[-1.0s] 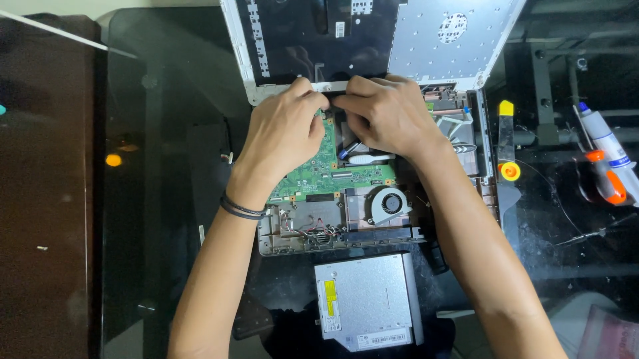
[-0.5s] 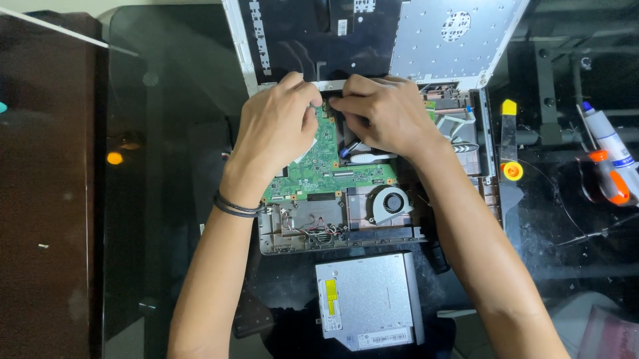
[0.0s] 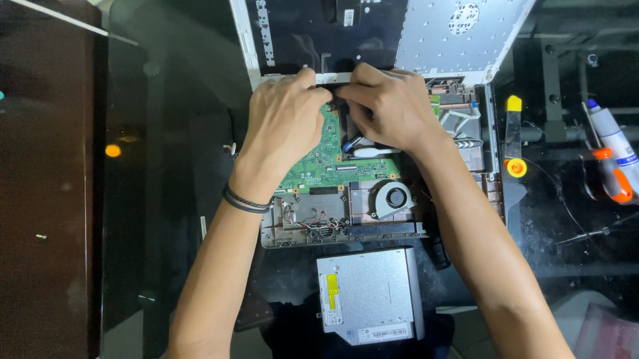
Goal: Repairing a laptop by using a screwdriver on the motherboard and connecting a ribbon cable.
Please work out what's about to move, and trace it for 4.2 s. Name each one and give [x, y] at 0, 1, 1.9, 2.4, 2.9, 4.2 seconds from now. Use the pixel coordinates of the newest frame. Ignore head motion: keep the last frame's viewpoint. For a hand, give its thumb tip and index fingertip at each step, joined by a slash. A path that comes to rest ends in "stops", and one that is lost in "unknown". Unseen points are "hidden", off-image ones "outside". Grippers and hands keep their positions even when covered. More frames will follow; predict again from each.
black precision screwdriver with blue cap: [355, 143] [355, 143] [357, 138] [391, 104] [409, 84] [464, 59]
left hand: [316, 103]/[322, 102] [311, 104]/[326, 99] [243, 130]/[243, 114] [238, 127]/[246, 114] [229, 127]/[250, 125] [395, 125]/[405, 93]
right hand: [354, 98]/[339, 97] [375, 99]/[366, 98] [383, 129]/[366, 121] [394, 100]/[385, 98] [394, 86]/[404, 79] [450, 60]/[454, 50]

